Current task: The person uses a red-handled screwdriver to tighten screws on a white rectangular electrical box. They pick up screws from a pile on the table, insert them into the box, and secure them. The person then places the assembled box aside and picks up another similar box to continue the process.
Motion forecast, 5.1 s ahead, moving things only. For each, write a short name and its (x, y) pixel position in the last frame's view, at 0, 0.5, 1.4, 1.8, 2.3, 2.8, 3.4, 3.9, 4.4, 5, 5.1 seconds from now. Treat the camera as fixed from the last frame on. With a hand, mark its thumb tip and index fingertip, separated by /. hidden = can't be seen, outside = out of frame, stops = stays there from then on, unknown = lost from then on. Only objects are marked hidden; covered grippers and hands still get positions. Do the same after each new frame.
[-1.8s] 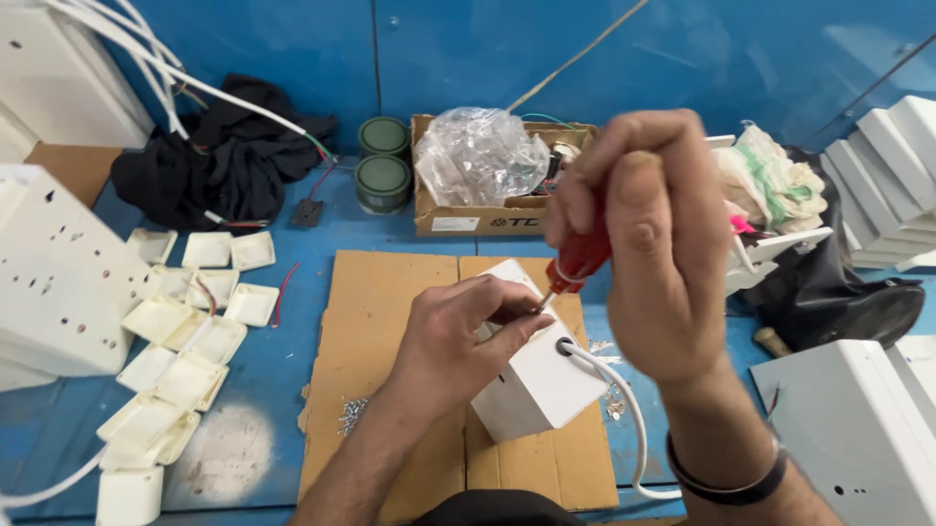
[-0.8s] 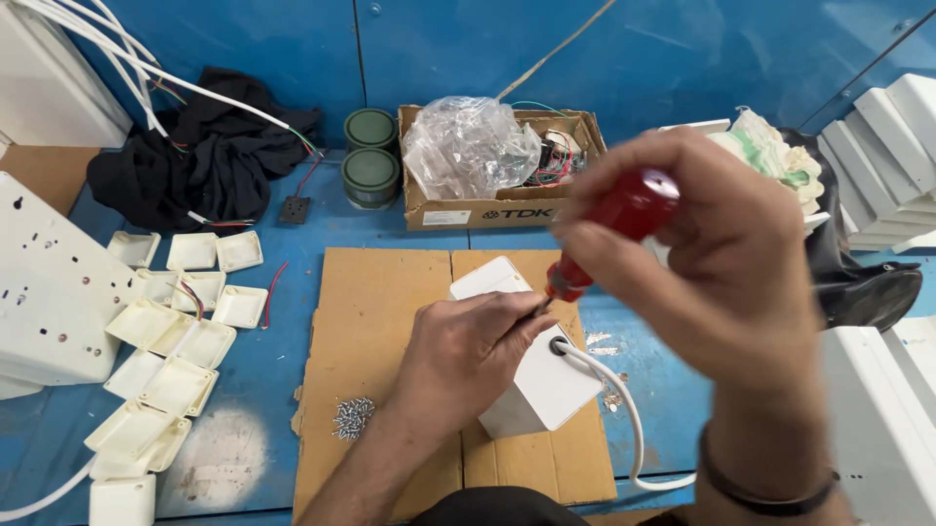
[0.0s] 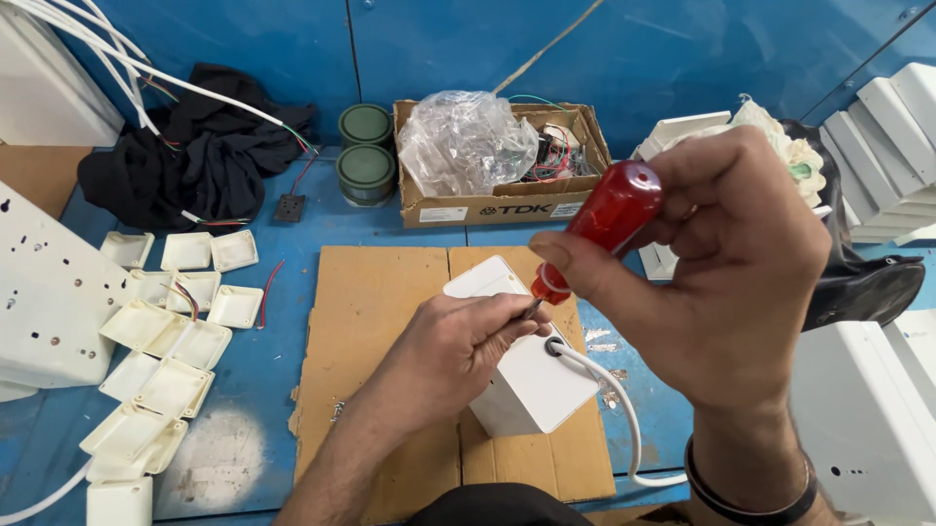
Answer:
red-handled screwdriver: (578, 248) (599, 246) (617, 201) (589, 171) (630, 267) (672, 160) (585, 262) (590, 265) (592, 245) (594, 255) (595, 253)
white electrical box with cable: (526, 362) (536, 358) (615, 391) (615, 391) (615, 391) (615, 391) (615, 391) (615, 391) (538, 359) (528, 355) (526, 353)
left hand: (536, 331)/(543, 313) (548, 330)/(539, 313) (581, 57)/(601, 78) (626, 202)/(608, 124) (526, 72)/(504, 27) (711, 207)/(685, 108) (571, 290)/(583, 242) (565, 314)/(568, 296) (563, 330)/(550, 281) (519, 349)/(484, 263) (524, 351)/(485, 264)
right hand: (561, 240)/(648, 184) (568, 233)/(647, 129) (724, 181)/(628, 92) (667, 97)/(715, 31) (676, 170)/(627, 121) (669, 124)/(649, 65) (584, 175)/(594, 127) (621, 220)/(595, 185) (590, 289)/(571, 233) (619, 280)/(620, 228) (601, 291)/(626, 243)

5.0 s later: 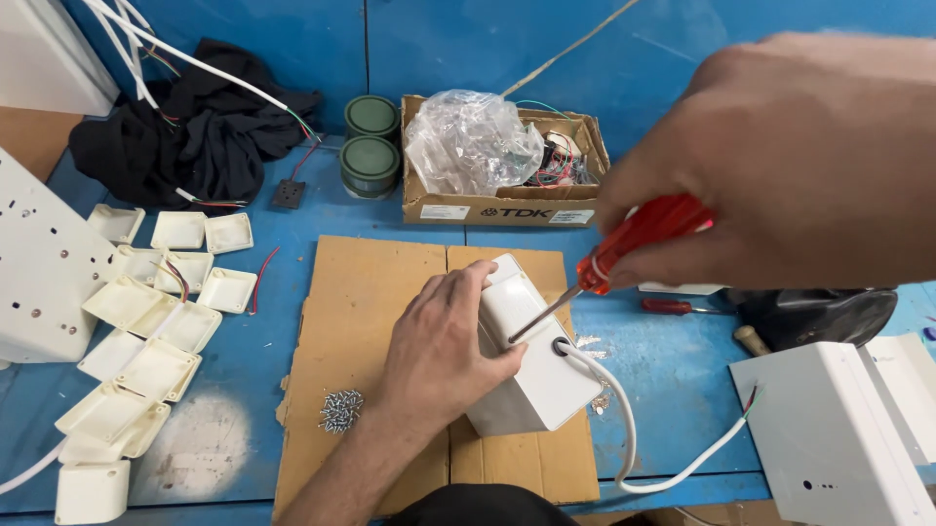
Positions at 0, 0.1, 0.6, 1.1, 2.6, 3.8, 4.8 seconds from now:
red-handled screwdriver: (605, 263) (607, 261) (578, 274) (590, 260) (607, 286) (603, 272) (599, 253)
left hand: (518, 351)/(489, 264) (523, 353)/(490, 265) (520, 350)/(491, 298) (521, 347)/(486, 302) (522, 351)/(483, 324) (550, 336)/(543, 324) (546, 337)/(537, 323)
right hand: (631, 290)/(632, 238) (612, 299)/(638, 253) (637, 286)/(593, 265) (603, 279)/(650, 239) (615, 286)/(670, 245) (669, 301)/(617, 242) (618, 278)/(648, 208)

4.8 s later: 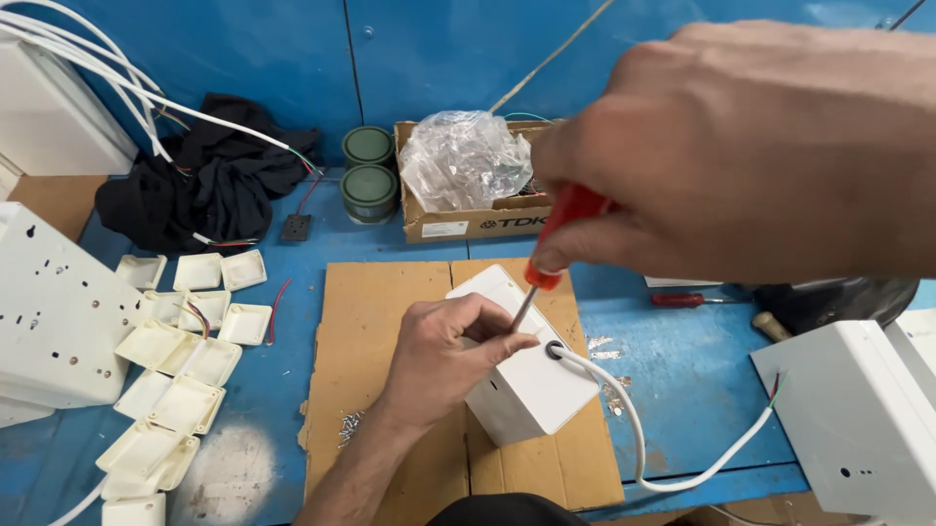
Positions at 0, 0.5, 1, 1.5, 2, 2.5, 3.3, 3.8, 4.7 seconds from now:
red-handled screwdriver: (553, 256) (578, 262) (745, 264) (727, 311) (664, 312) (662, 319) (657, 367) (636, 399) (659, 402)
small silver screw: (503, 347) (503, 347) (503, 347) hidden hidden hidden hidden (446, 375) (463, 365)
left hand: (528, 342)/(520, 330) (539, 341)/(511, 324) (537, 359)/(518, 299) (401, 374)/(404, 366) (278, 394)/(269, 381) (346, 444)/(346, 437) (402, 389)/(410, 372) (427, 385)/(436, 370) (435, 363)/(446, 354)
right hand: (569, 277)/(596, 209) (603, 275)/(622, 237) (807, 271)/(789, 237) (750, 323)/(713, 329) (677, 328)/(646, 326) (672, 333)/(655, 329) (676, 384)/(668, 346) (668, 426)/(650, 383) (688, 436)/(672, 384)

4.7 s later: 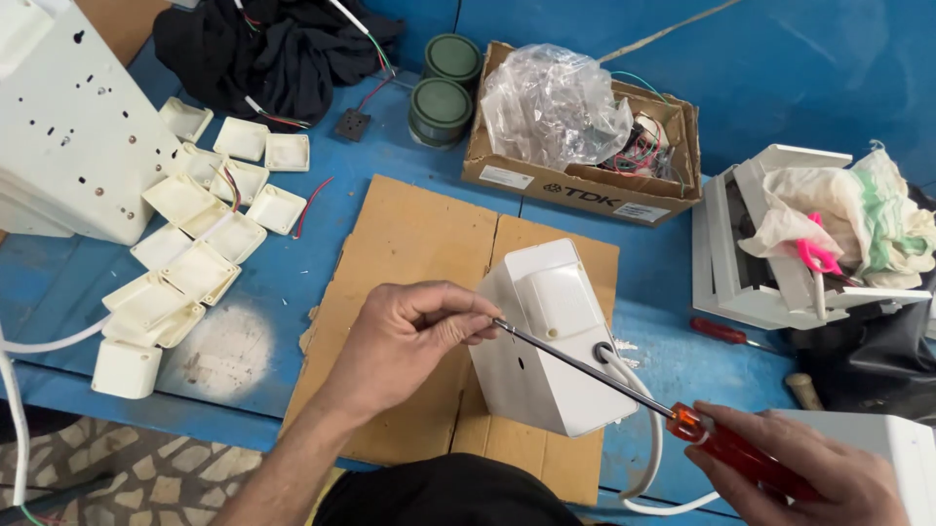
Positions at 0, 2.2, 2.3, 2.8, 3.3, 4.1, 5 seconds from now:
red-handled screwdriver: (690, 425) hidden (650, 272) (679, 294) (716, 307) (748, 317) (703, 258)
white electrical box with cable: (550, 339) (571, 341) (568, 335) (581, 332) stops
small silver screw: (497, 321) (561, 298) (559, 301) (562, 311) (558, 314) (566, 321) (565, 317)
left hand: (480, 316)/(492, 309) (563, 314)/(531, 224) (561, 317)/(527, 228) (565, 330)/(554, 295) (557, 324)/(551, 308) (571, 339)/(568, 320) (578, 327)/(569, 311)

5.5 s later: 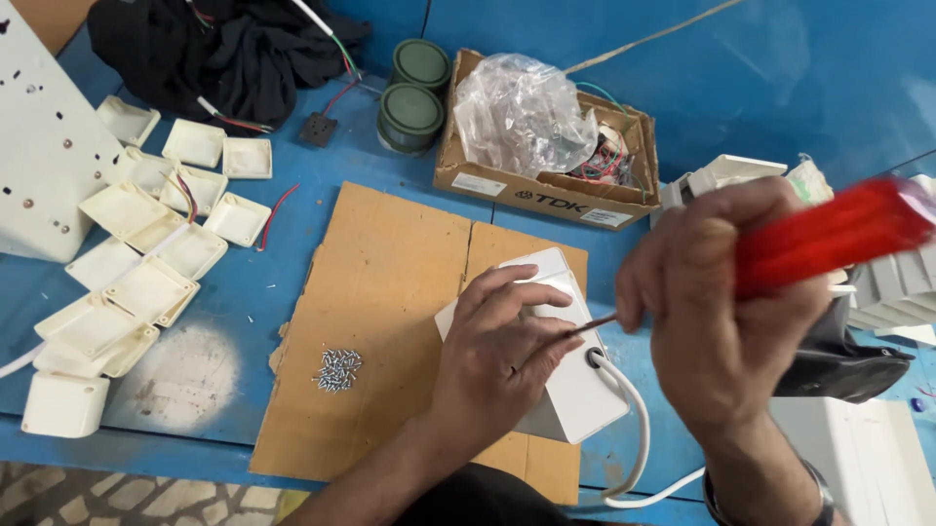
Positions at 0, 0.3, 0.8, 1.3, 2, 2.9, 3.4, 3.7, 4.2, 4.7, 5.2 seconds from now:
red-handled screwdriver: (746, 266) (683, 295) (721, 299) (720, 300) (701, 333) (787, 370) (830, 395) (770, 476) (741, 406) (686, 410) (654, 409)
white electrical box with cable: (553, 351) (556, 351) (565, 366) (560, 365) (560, 369) (586, 388) (597, 389) (574, 399) (559, 391) (534, 396) (530, 404)
left hand: (574, 340)/(564, 329) (563, 338)/(564, 322) (567, 350)/(562, 332) (565, 350)/(562, 333) (556, 346)/(562, 330) (572, 354)/(575, 347) (579, 356)/(587, 347) (571, 367)/(579, 356) (561, 371)/(565, 351) (544, 378)/(550, 362) (535, 378)/(539, 362)
right hand: (724, 223)/(693, 242) outside/(837, 214) outside/(830, 223) (898, 150)/(837, 194) (896, 134)/(807, 250) outside/(803, 276) outside/(836, 300) outside/(812, 329) outside/(812, 306) outside/(768, 315) outside/(749, 343)

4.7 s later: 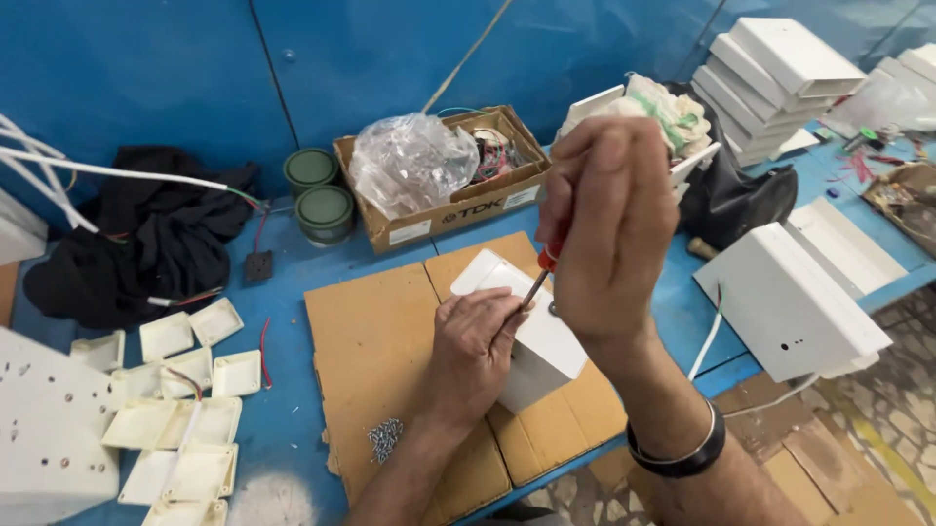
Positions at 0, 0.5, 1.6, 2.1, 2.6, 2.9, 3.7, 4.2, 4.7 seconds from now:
red-handled screwdriver: (551, 251) (543, 264) (527, 254) (541, 250) (549, 258) (553, 256) (524, 256) (556, 248) (534, 228)
left hand: (526, 317)/(524, 304) (519, 320)/(516, 308) (522, 331)/(514, 311) (521, 335)/(503, 289) (521, 331)/(510, 312) (520, 329)/(512, 313) (516, 324)/(508, 305) (518, 323)/(509, 307) (512, 327)/(502, 318)
right hand: (613, 127)/(563, 183) (604, 108)/(566, 202) (598, 128)/(531, 188) (585, 121)/(551, 187) (600, 129)/(563, 188) (579, 134)/(604, 190) (556, 146)/(556, 154) (604, 124)/(571, 159) (535, 186)/(528, 175)

